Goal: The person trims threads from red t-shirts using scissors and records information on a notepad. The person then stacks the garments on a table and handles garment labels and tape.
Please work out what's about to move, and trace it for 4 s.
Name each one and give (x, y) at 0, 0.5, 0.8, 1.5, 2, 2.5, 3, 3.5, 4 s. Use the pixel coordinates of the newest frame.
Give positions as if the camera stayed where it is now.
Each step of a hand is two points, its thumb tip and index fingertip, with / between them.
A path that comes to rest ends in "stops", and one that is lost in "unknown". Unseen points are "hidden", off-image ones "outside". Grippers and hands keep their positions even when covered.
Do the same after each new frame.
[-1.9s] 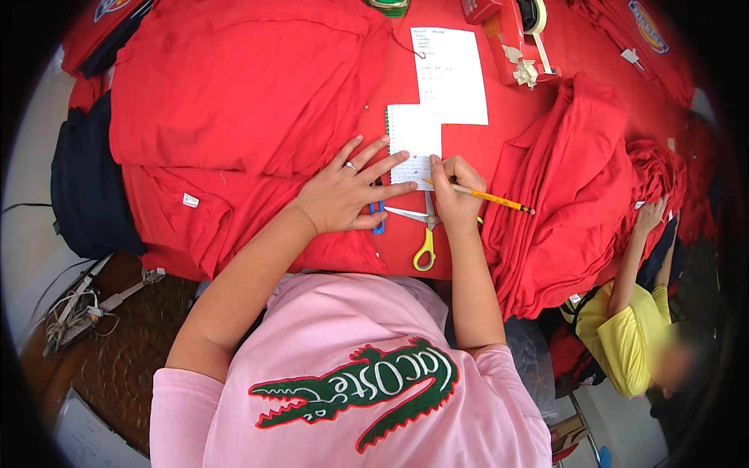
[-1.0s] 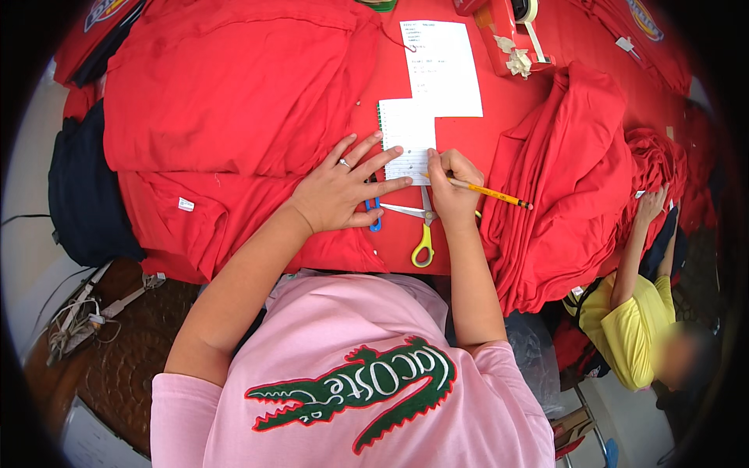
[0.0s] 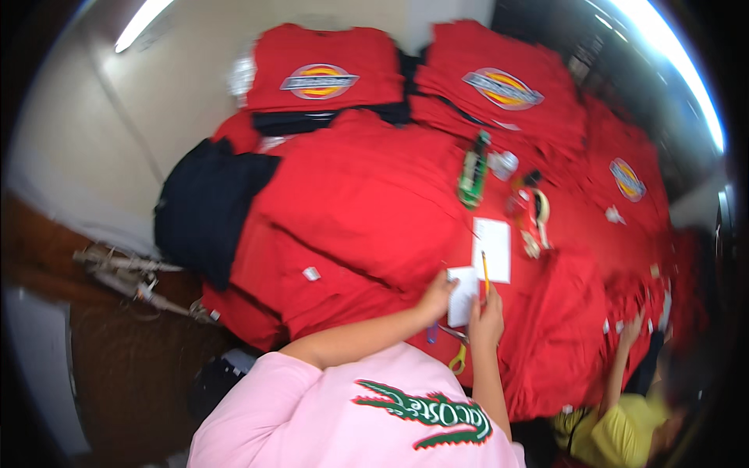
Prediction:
yellow pencil: (486, 275) (342, 245) (272, 178) (384, 149) (486, 135) hidden hidden hidden hidden
small spiral notepad: (462, 295) (362, 240) (280, 158) (284, 143) stops
left hand: (456, 278)/(457, 272) (351, 221)/(360, 218) (269, 154)/(277, 153) (359, 127)/(366, 118) (495, 132)/(501, 128) (383, 157)/(387, 139) (283, 293)/(280, 280) (247, 298)/(243, 298) (278, 305)/(278, 290)
right hand: (477, 297)/(489, 285) (369, 283)/(370, 253) (156, 236)/(151, 230) (222, 163)/(226, 158) outside/(494, 455) (444, 381)/(444, 382) (364, 331)/(368, 321) (437, 382)/(437, 376) (388, 368)/(391, 377)

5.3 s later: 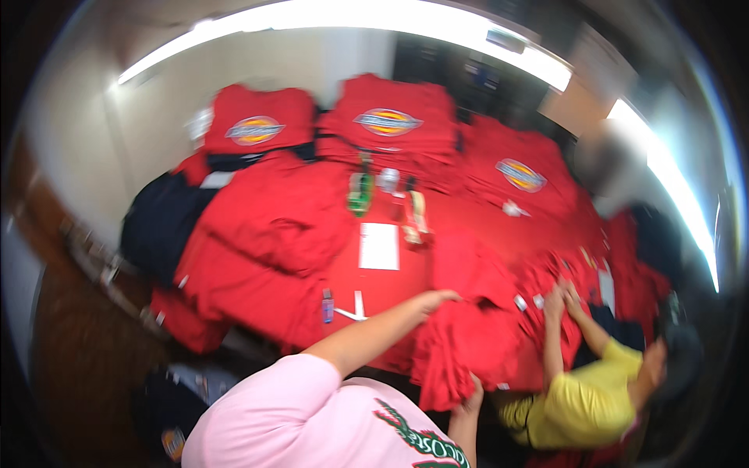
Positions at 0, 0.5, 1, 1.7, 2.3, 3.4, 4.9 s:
bundle of red t-shirts: (466, 316) (446, 274) (144, 160) (149, 210) (152, 211) (152, 217) (152, 217)
white pen: hidden hidden hidden (384, 222) (384, 222) (478, 255) (354, 162)
left hand: (461, 297)/(465, 304) (452, 299)/(464, 296) (138, 178)/(143, 161) (175, 240)/(175, 235) (199, 201)/(187, 195) (211, 382)/(212, 380) (215, 396)/(215, 393)
right hand: (471, 374)/(461, 365) (494, 358)/(484, 342) (352, 276)/(360, 263) (296, 282)/(304, 269) (366, 331)/(375, 332) (476, 258)/(480, 271) (366, 181)/(367, 172)

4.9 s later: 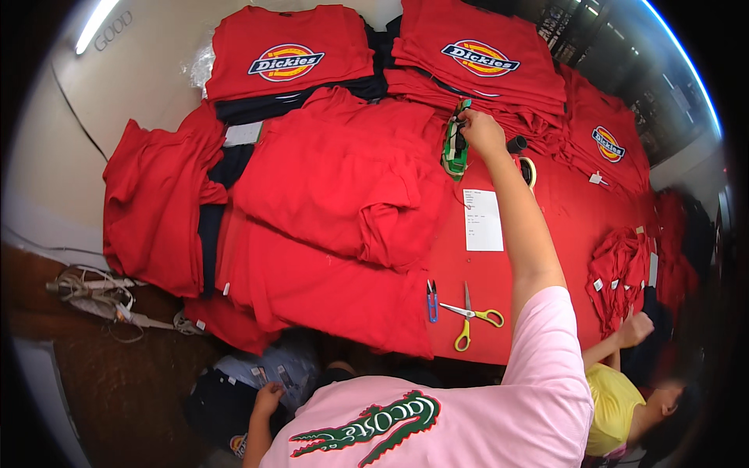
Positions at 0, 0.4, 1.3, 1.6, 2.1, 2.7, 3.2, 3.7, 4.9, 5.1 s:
red t-shirt: (322, 292) (322, 292) (322, 292) (327, 288) (325, 287) (333, 290) (321, 293) (343, 196) stops
red t-shirt: hidden hidden hidden hidden hidden hidden hidden (311, 297) (326, 281) (326, 285)
left hand: (283, 390)/(281, 385) (275, 371)/(273, 367) (250, 316)/(245, 311) (270, 299)/(255, 285) (228, 287)/(228, 286) (248, 304)/(253, 308) (220, 304)/(214, 303) (239, 202)/(246, 189) (264, 204)/(256, 191) (276, 287)/(274, 279)
right hand: (464, 131)/(462, 118) (473, 106)/(476, 106) (499, 306)/(498, 303) (405, 366)/(407, 364) (401, 326)/(409, 331) (425, 337)/(420, 335) (405, 367)/(408, 374) (509, 251)/(507, 245) (460, 296)/(476, 290) (471, 341)/(487, 334)

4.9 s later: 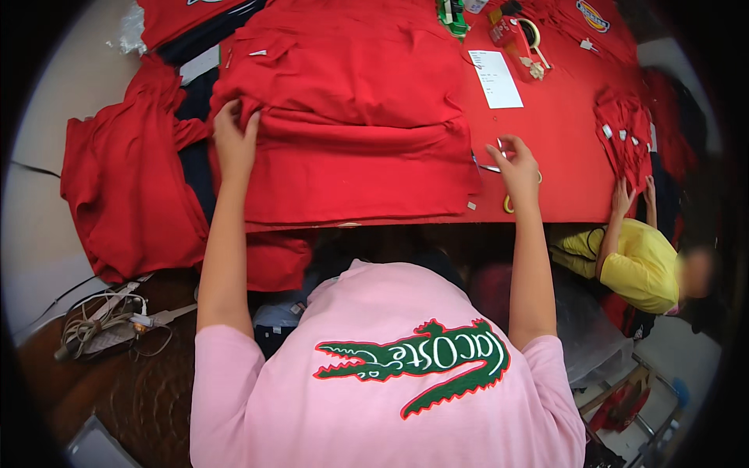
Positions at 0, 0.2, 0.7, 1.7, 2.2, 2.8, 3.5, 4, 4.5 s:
red t-shirt: (351, 173) (352, 178) (355, 177) (370, 169) (381, 167) (383, 170) (379, 173) (372, 172) (365, 173)
yellow-handled scissors: (501, 170) (501, 170) (510, 168) (479, 182) (449, 206) (444, 209) (439, 208) (429, 204) (423, 204)
left hand: (251, 117)/(236, 108) (297, 201)/(291, 193) (354, 216)/(351, 211) (395, 202)/(388, 202) (419, 210)/(383, 180) (418, 211)/(375, 180) (411, 212)/(370, 188) (410, 210)/(364, 187) (404, 211)/(357, 186)
right hand: (496, 154)/(508, 147) (513, 203)/(525, 194) (518, 198)/(528, 168) (494, 207)/(486, 202) (472, 224)/(474, 203) (467, 229)/(469, 211) (464, 226)/(465, 210) (456, 220)/(457, 205) (449, 219)/(450, 203)

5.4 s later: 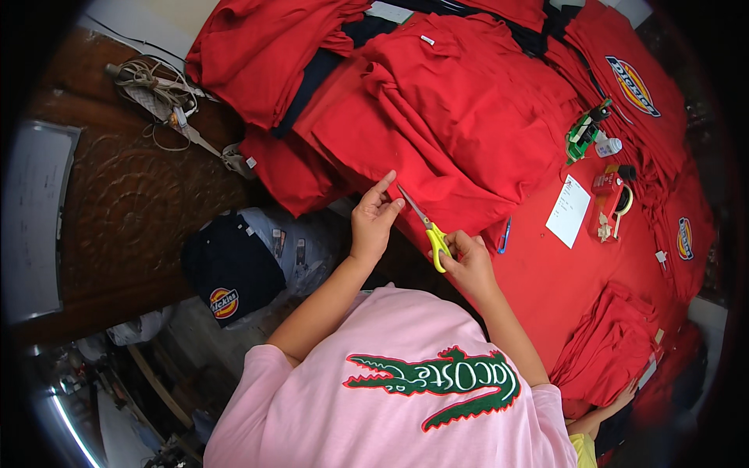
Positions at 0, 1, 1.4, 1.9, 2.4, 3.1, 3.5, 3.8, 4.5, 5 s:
red t-shirt: (410, 170) (402, 163) (401, 161) (402, 158) (389, 161) (389, 165) (386, 157) (386, 161) (407, 178) (423, 179)
yellow-handled scissors: (427, 223) (405, 203) (399, 193) (388, 179) (403, 222) (489, 196) (422, 227) (438, 230) (541, 278) (544, 270)
left hand: (404, 208)/(385, 168) (385, 192)/(367, 153) (381, 189)/(365, 155) (389, 195)/(390, 167) (327, 143)/(305, 108) (303, 134)/(305, 117) (332, 154)/(320, 104) (337, 156)/(328, 106) (344, 172)/(347, 162) (395, 152)/(391, 136)
right hand: (438, 256)/(449, 248) (418, 237)/(428, 229) (416, 228)/(423, 220) (399, 210)/(405, 197) (421, 251)/(428, 239) (462, 215)/(472, 215) (428, 256)/(444, 240) (436, 253)/(447, 253) (530, 298)/(536, 305) (544, 290)/(546, 292)

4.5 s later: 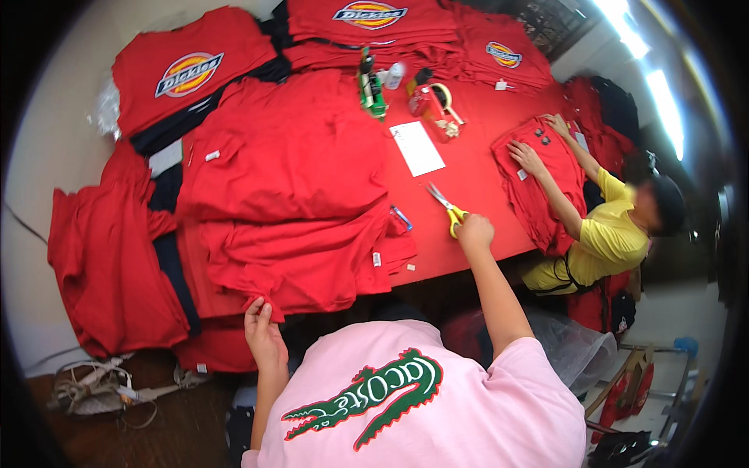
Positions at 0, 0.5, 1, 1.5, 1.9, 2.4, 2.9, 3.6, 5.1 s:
red t-shirt: (304, 263) (316, 255) (324, 253) (327, 250) (327, 251) (328, 249) (326, 251) (324, 251) (278, 267)
yellow-handled scissors: (449, 207) (447, 199) (450, 191) stops
small piece of masking tape: hidden hidden hidden hidden hidden hidden (462, 123) (475, 128) (233, 289)
left hand: (266, 308)/(259, 299) (281, 262)/(266, 255) (282, 263)/(268, 258) (284, 256)/(271, 253) (288, 254)/(271, 251) (287, 250)/(270, 246) (281, 254)/(264, 250) (279, 263)/(254, 254) (231, 308)/(211, 284)
right hand: (458, 224)/(467, 222) (460, 208)/(462, 208) (441, 158)/(458, 152) (457, 140)/(466, 125) (462, 119)/(460, 118) (458, 119)/(458, 119) (467, 123)/(465, 107) (476, 125)/(484, 123) (248, 284)/(250, 292)

